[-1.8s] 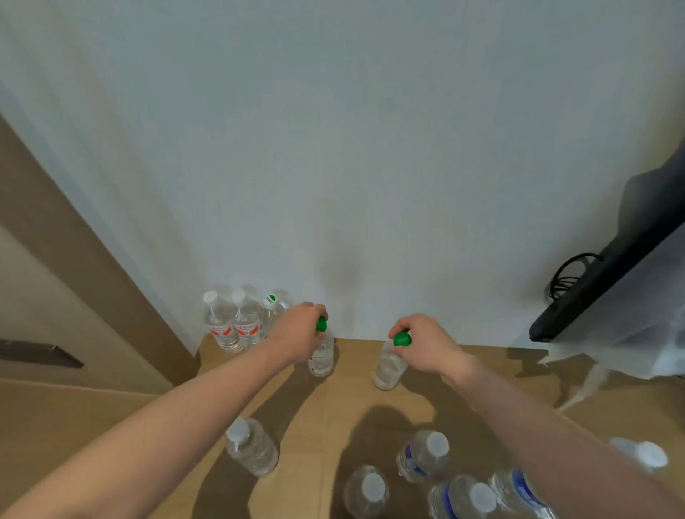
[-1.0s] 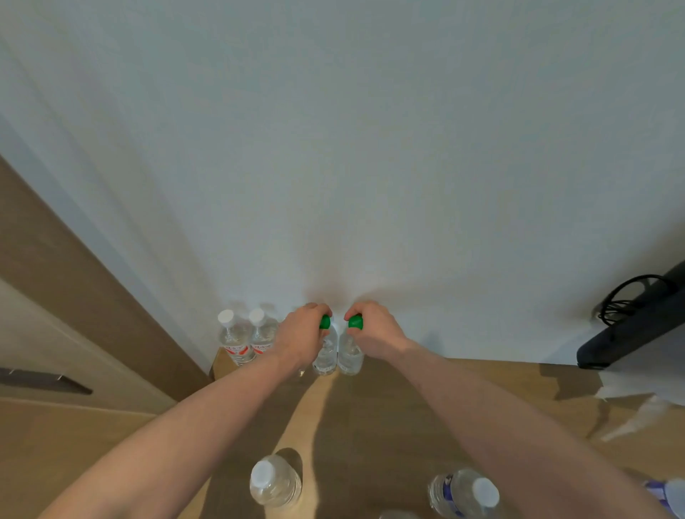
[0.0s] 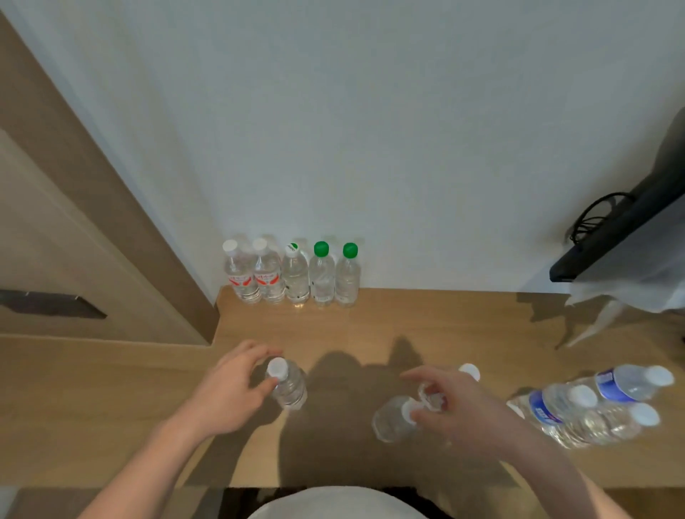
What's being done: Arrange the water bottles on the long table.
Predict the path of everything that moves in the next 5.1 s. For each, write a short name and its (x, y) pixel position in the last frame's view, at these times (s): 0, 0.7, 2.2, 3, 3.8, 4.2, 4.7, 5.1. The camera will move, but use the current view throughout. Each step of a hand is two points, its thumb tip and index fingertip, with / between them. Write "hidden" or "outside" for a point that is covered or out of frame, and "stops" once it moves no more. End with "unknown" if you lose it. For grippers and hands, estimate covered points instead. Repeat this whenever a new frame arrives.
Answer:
unlabeled white-capped bottle: (287, 384) (298, 379) (309, 372) (309, 372) (309, 372) (306, 376) (279, 358) (245, 319)
blue-labeled water bottle: (449, 385) (449, 385) (435, 370) (372, 281) (377, 277) stops
blue-labeled water bottle: (487, 417) (487, 417) (476, 403) (433, 338) (439, 357) (426, 357) (355, 343) (297, 320)
left hand: (278, 376)/(283, 350) (311, 366)/(276, 364) (431, 355)/(452, 328) (373, 260)/(370, 248) (386, 274)/(376, 249) (311, 362)/(302, 350) (278, 335)/(264, 337) (242, 296)/(235, 288)
right hand: (409, 410)/(398, 375) (395, 394)/(401, 387) (488, 391)/(485, 376) (446, 328)/(442, 314) (449, 350)/(448, 337) (426, 353)/(430, 341) (358, 333)/(352, 317) (290, 302)/(284, 287)

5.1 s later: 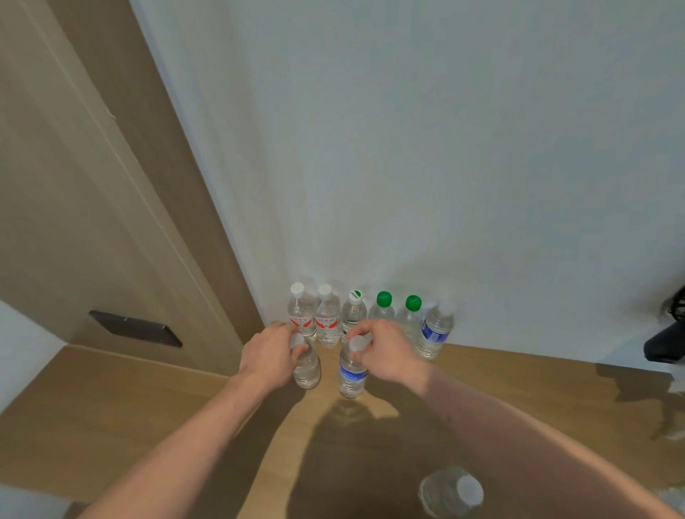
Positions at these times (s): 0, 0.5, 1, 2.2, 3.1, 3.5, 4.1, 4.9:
unlabeled white-capped bottle: (305, 363) (295, 344) (295, 341) (287, 332) stops
unlabeled white-capped bottle: (449, 492) hidden hidden (448, 489) (394, 414) (355, 356) (317, 380) (367, 361)
blue-labeled water bottle: (353, 368) (321, 339) (318, 338) (321, 331) stops
blue-labeled water bottle: hidden hidden hidden outside (532, 454) (423, 368) (354, 340) (376, 350)
left hand: (308, 341)/(301, 332) (292, 322)/(292, 317) (286, 318)/(289, 302) (477, 501)/(477, 461) (407, 404)/(408, 394) (359, 345)/(366, 340) (315, 364)/(324, 353) (360, 339)/(375, 332)
right hand: (354, 352)/(348, 336) (323, 325)/(313, 318) (317, 321)/(312, 306) outside/(665, 479) (515, 430)/(504, 426) (413, 355)/(407, 348) (352, 328)/(342, 322) (463, 362)/(449, 338)

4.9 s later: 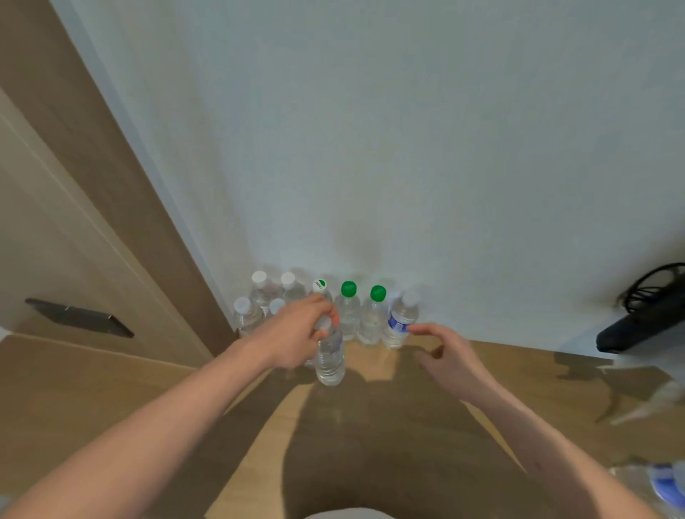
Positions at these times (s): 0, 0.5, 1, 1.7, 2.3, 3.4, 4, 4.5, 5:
unlabeled white-capped bottle: (329, 353) (350, 357) (365, 364) (364, 374) (328, 423) (439, 393) (458, 402) (388, 354) (382, 348)
blue-labeled water bottle: (658, 484) (658, 484) (655, 483) (480, 420) (357, 347) (338, 332) stops
unlabeled white-capped bottle: outside outside outside outside outside outside (647, 502) (456, 370) (416, 355)
left hand: (319, 331)/(334, 325) (349, 330)/(357, 320) (350, 340)/(350, 316) (358, 364)/(350, 350) (321, 408)/(320, 394) (433, 381)/(435, 367) (452, 385)/(452, 370) (390, 340)/(391, 328) (381, 333)/(384, 321)
right hand: (423, 354)/(411, 330) (552, 461)/(546, 432) outside (514, 415)/(508, 416) (365, 333)/(355, 335) (612, 468)/(594, 431) (628, 493)/(619, 458) (445, 366)/(447, 341) (411, 344)/(408, 325)

